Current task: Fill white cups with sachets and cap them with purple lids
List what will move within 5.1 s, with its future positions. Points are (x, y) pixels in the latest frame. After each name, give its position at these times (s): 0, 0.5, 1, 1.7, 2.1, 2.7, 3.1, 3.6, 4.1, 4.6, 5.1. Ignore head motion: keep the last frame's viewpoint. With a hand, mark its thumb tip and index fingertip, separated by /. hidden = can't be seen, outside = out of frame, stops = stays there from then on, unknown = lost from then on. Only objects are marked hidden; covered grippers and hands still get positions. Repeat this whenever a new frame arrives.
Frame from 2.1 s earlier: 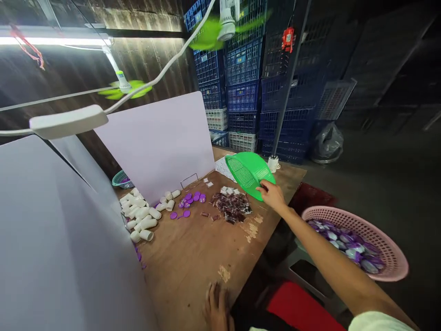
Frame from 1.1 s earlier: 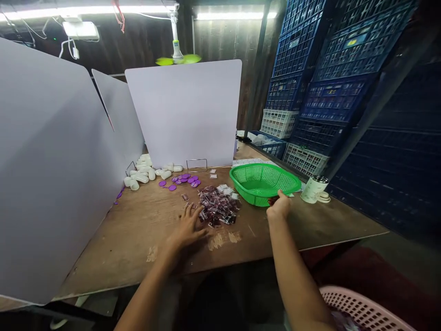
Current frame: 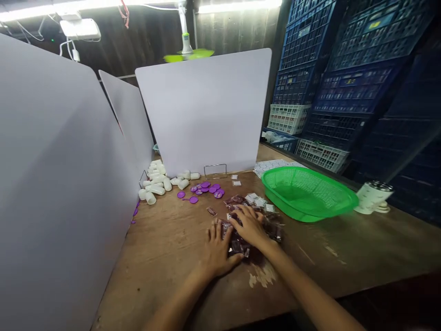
white cup: hidden hidden hidden (178, 209) (186, 210) (195, 216) (203, 221) (202, 221) (202, 221) (195, 219) (197, 224)
short stack of white cups: (150, 198) (150, 198) (157, 203) (171, 214) (148, 210) stops
purple lid: (219, 194) (219, 194) (219, 194) (219, 194) (219, 194) (219, 194) (219, 194) (219, 194) (219, 194) (204, 196) (195, 210)
white sachet: (236, 183) (236, 183) (236, 183) (236, 183) (236, 183) (236, 183) (236, 182) (201, 221) (203, 225) hidden hidden
dark red sachet: (211, 211) (211, 211) (211, 211) (211, 211) (211, 211) (211, 211) (211, 211) (211, 209) (210, 208) (196, 220) hidden
left hand: (245, 255)/(233, 226) (184, 209)/(181, 200) unknown
right hand: (230, 217)/(229, 213) (206, 209)/(202, 200) (217, 202)/(213, 201) (181, 210)/(180, 213) (206, 201)/(206, 204) (233, 198)/(232, 196) (235, 182)/(234, 183) (207, 210)/(202, 210) (210, 211)/(210, 213) (203, 207)/(199, 208) (201, 219)/(193, 216)

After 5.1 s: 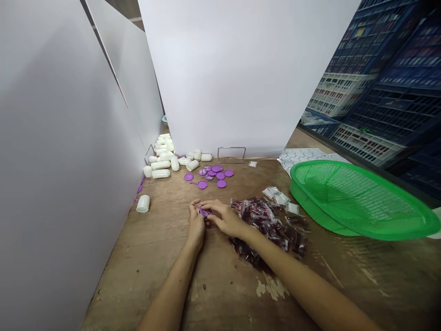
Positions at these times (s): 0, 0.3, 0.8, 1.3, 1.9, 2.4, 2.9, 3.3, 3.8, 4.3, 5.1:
white cup: (203, 216) (207, 215) (211, 207) (203, 208) (194, 209) stops
short stack of white cups: (143, 203) (143, 203) (143, 203) (143, 203) (144, 200) (177, 194) (167, 195) (161, 202) (155, 206) (154, 209) hidden
purple lid: (204, 211) (207, 211) (211, 201) (203, 203) (194, 206) stops
purple lid: (221, 184) (221, 184) (221, 184) (221, 184) (207, 206) stops
left hand: (207, 210)/(198, 202) (204, 209)/(206, 203) (211, 207)/(207, 205) (204, 202)/(202, 199) (161, 200)/(154, 196) (184, 195)/(178, 186) (162, 191)/(165, 195) (157, 194)/(163, 197) (144, 200)/(154, 203) (153, 202)/(152, 207) (178, 197)/(174, 194)
right hand: (208, 213)/(200, 207) (213, 215)/(202, 208) (214, 212)/(206, 198) (208, 211)/(200, 198) (214, 210)/(207, 207) (177, 188)/(175, 187) (175, 192)/(167, 185) (173, 189)/(173, 186) (157, 201)/(156, 201) (157, 211)/(149, 204) (272, 203)/(264, 201)

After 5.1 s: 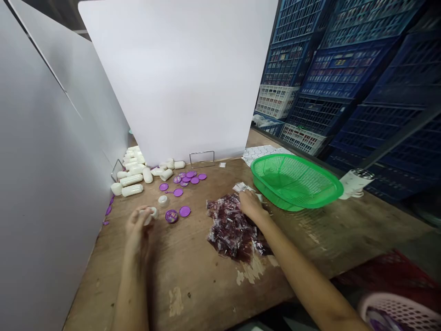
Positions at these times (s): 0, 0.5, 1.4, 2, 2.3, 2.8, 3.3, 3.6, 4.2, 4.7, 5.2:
white cup: (151, 215) (204, 227) (189, 230) (183, 229) (175, 232) (175, 231) (186, 220) (184, 219) (177, 232) (171, 230) (171, 230)
white cup: hidden (136, 238) (136, 238) (136, 238) (136, 238) (136, 238) (136, 238) (136, 238) (131, 239) (198, 241) (202, 229)
purple lid: (185, 211) (185, 211) (185, 211) (185, 211) (185, 211) (182, 224) (191, 215) (190, 215) (178, 230) (171, 226) (171, 226)
left hand: (152, 211)/(148, 209) (207, 225)/(200, 216) (199, 224)/(198, 220) (190, 219)/(191, 212) (184, 223)/(180, 216) (190, 229)/(179, 220) (192, 219)/(188, 216) (192, 219)/(188, 219) (144, 231)/(140, 224) (192, 228)/(199, 234) (197, 220)/(205, 221)
right hand: (241, 198)/(235, 198) (250, 192)/(247, 192) (238, 199)/(235, 200) (195, 221)/(188, 226) (188, 210)/(184, 206) (196, 229)/(179, 224) (199, 222)/(190, 219) (197, 222)/(188, 217) (184, 234)/(181, 233) (237, 188)/(235, 188) (230, 192)/(230, 195)

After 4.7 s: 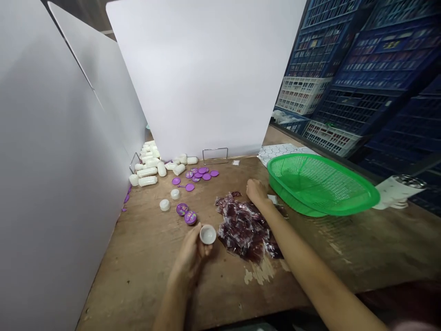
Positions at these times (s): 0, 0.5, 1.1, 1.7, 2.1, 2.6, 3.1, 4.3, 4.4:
white cup: (207, 235) (211, 224) (202, 226) (203, 225) (199, 227) (201, 226) (197, 222) (171, 236) (173, 237)
purple lid: (214, 173) (214, 173) (214, 173) (214, 173) (212, 175) (203, 222) (195, 219) (171, 232) (173, 233)
white sachet: hidden (231, 195) (202, 226) hidden hidden hidden hidden hidden hidden
dark red sachet: hidden hidden (233, 200) (203, 226) (199, 227) hidden hidden hidden hidden
left hand: (201, 222)/(208, 228) (206, 215)/(214, 217) (206, 220)/(205, 216) (203, 216)/(204, 212) (200, 219)/(196, 217) (194, 216)/(199, 216) (198, 216)/(197, 216) (178, 230)/(165, 221) (180, 226)/(161, 213)
right hand: (250, 186)/(247, 187) (242, 190)/(242, 193) (233, 199)/(235, 201) (207, 204)/(204, 207) (214, 179)/(212, 182) (209, 218)/(206, 223) (206, 231)/(193, 217) (177, 194)/(173, 190) (175, 197)/(174, 198)

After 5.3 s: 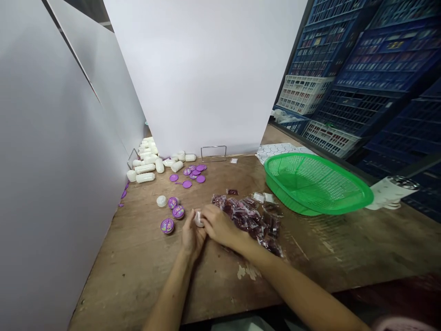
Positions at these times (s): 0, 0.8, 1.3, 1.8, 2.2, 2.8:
white cup: (199, 219) (198, 222) (190, 221) (188, 223) (195, 223) (201, 217)
purple lid: (201, 179) (201, 179) (198, 180) (184, 219) (192, 219) (200, 213)
dark red sachet: (232, 191) (200, 221) (190, 220) hidden hidden hidden
right hand: (206, 214)/(202, 216) (203, 215)/(202, 218) (203, 182)/(200, 182) (198, 220)/(184, 217) (201, 226)/(191, 214) (206, 219)/(199, 211)

